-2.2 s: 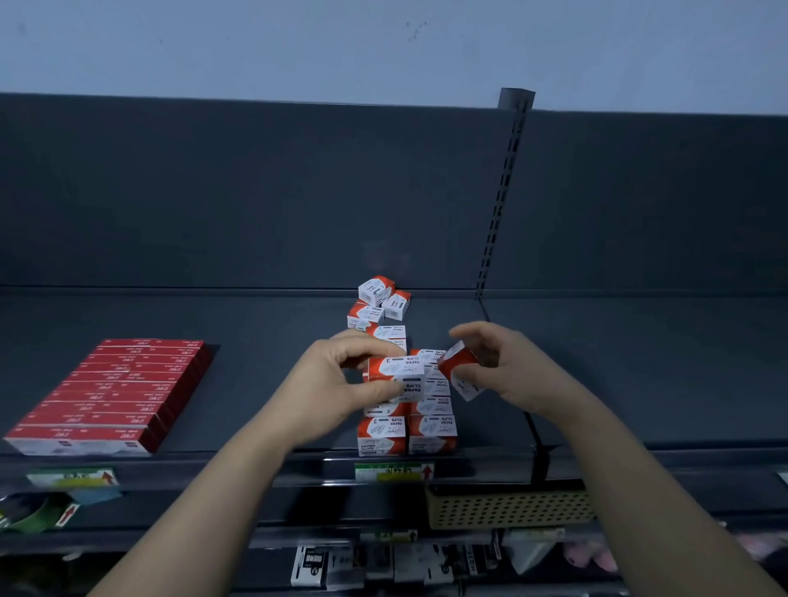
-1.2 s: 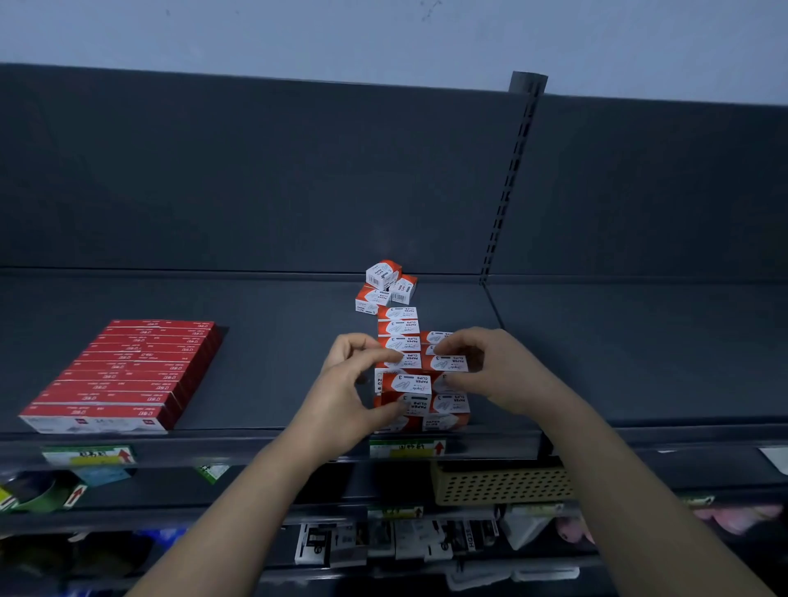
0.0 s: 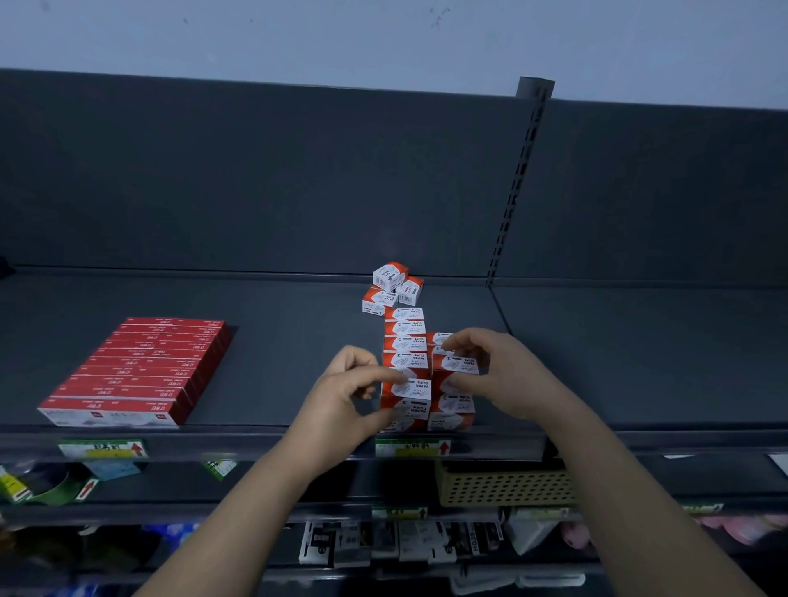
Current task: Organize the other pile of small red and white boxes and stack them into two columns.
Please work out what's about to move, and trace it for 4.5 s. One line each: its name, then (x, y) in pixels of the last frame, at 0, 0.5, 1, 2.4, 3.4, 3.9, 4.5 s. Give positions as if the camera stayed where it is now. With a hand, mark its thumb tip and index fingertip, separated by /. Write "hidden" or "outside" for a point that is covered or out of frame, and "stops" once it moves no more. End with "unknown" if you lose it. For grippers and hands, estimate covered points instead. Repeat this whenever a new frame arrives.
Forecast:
small red and white paper clip box: (406, 395) (402, 393) (376, 374) (403, 390) stops
small red and white paper clip box: (456, 370) (460, 353) (462, 364) (453, 371) stops
left hand: (401, 411)/(411, 378) (395, 407)/(391, 367) (374, 383)/(378, 345) (408, 402)/(406, 368) (395, 358)/(393, 338) (377, 267)/(370, 256) (395, 269)/(381, 267)
right hand: (446, 381)/(442, 347) (460, 347)/(464, 331) (466, 360)/(460, 345) (457, 378)/(456, 354) (459, 349)/(455, 328) (443, 289)/(446, 267) (410, 296)/(422, 281)

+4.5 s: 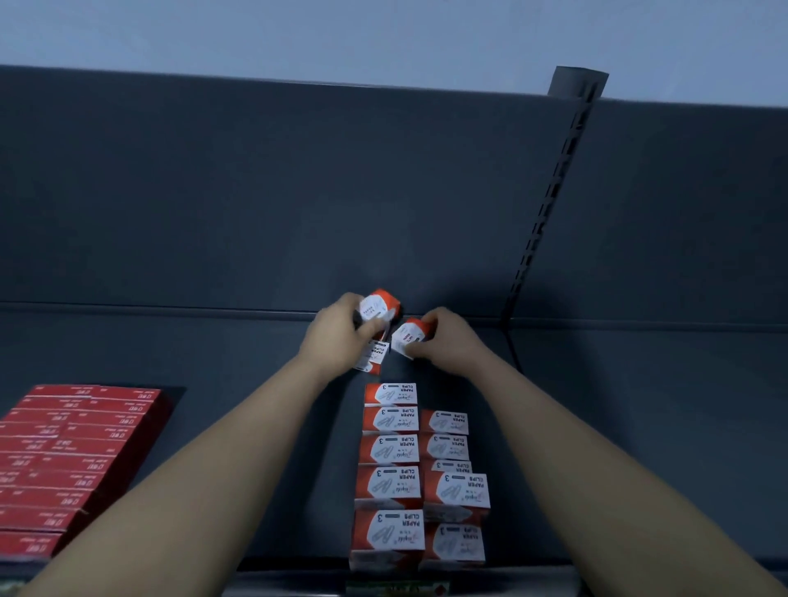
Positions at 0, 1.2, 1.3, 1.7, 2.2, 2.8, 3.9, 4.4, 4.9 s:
small red and white paper clip box: (411, 337) (456, 442) (454, 447) (450, 455) stops
small red and white paper clip box: (379, 308) (412, 356) (414, 359) (422, 371) (461, 412) (447, 425) stops
small red and white paper clip box: (372, 356) (372, 356) (372, 356) (372, 356) (372, 356) (372, 356) (370, 360) (348, 341) (362, 351)
small red and white paper clip box: hidden hidden hidden hidden (380, 340) (380, 340) (381, 334) (432, 353) (457, 389)
left hand: (385, 317)/(367, 311) (414, 355)/(413, 332) (418, 359)/(415, 335) (427, 377)/(424, 346) (410, 373)/(404, 338) (397, 392)/(391, 377) (376, 369)/(360, 340) (360, 355)/(335, 337) (378, 368)/(363, 331)
right hand: (404, 349)/(420, 326) (476, 453)/(471, 423) (475, 460)/(468, 431) (480, 443)/(466, 428) (468, 420)/(462, 395) (471, 406)/(457, 398) (384, 334)/(369, 322) (420, 358)/(416, 331) (463, 378)/(459, 350)

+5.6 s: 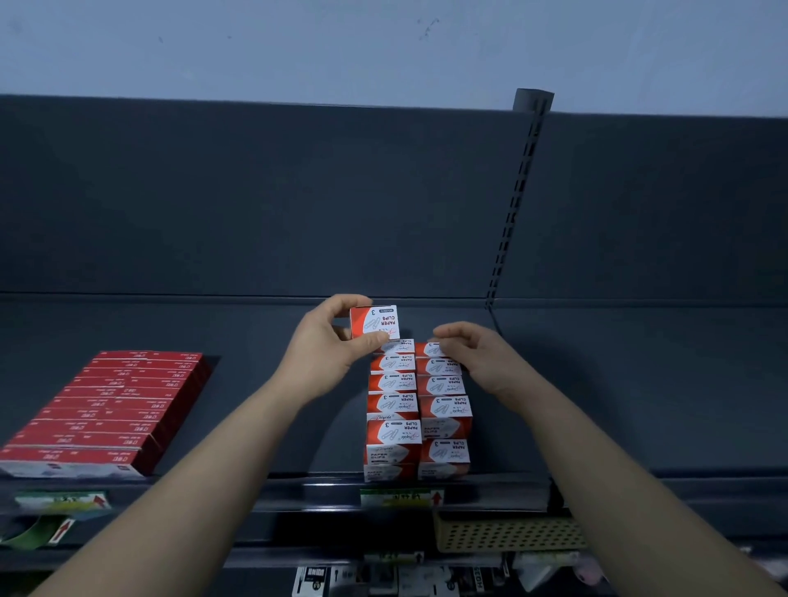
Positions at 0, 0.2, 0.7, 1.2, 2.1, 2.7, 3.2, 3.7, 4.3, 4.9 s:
small red and white paper clip box: (374, 322) (381, 324) (455, 344) (465, 437) (446, 433) (446, 433) (446, 433) (446, 433) (435, 431) (446, 429)
left hand: (386, 333)/(371, 302) (391, 336)/(368, 295) (459, 353)/(434, 298) (404, 405)/(366, 353) (388, 383)/(390, 364) (374, 355)/(408, 375) (379, 353)/(409, 372) (373, 352)/(405, 366) (406, 474)/(373, 360) (404, 473)/(388, 389)
right hand: (440, 341)/(433, 334) (443, 335)/(442, 323) (449, 352)/(447, 318) (477, 463)/(478, 429) (471, 386)/(430, 383) (466, 355)/(416, 368) (462, 352)/(414, 365) (464, 355)/(417, 366) (435, 484)/(433, 389) (430, 472)/(433, 393)

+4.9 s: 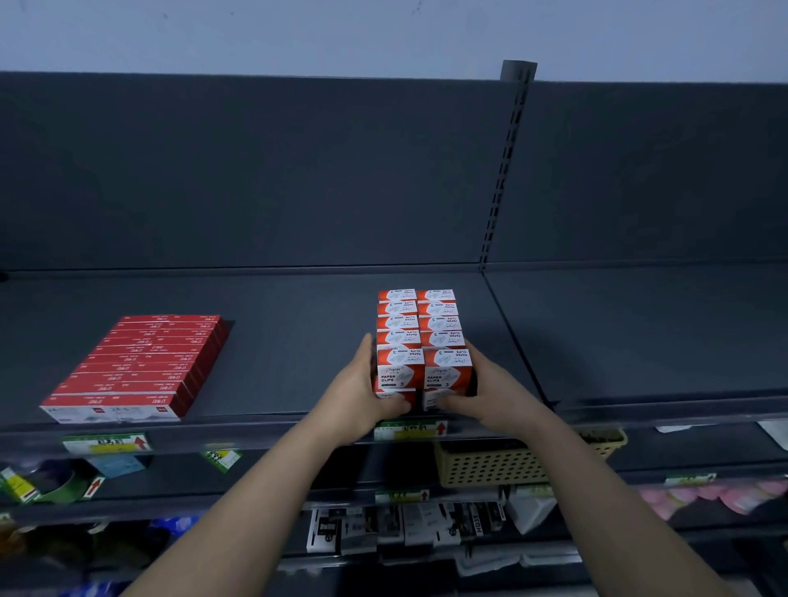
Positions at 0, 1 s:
left hand: (413, 403)/(396, 333) (390, 337)/(406, 336)
right hand: (436, 402)/(436, 337) (461, 325)/(428, 329)

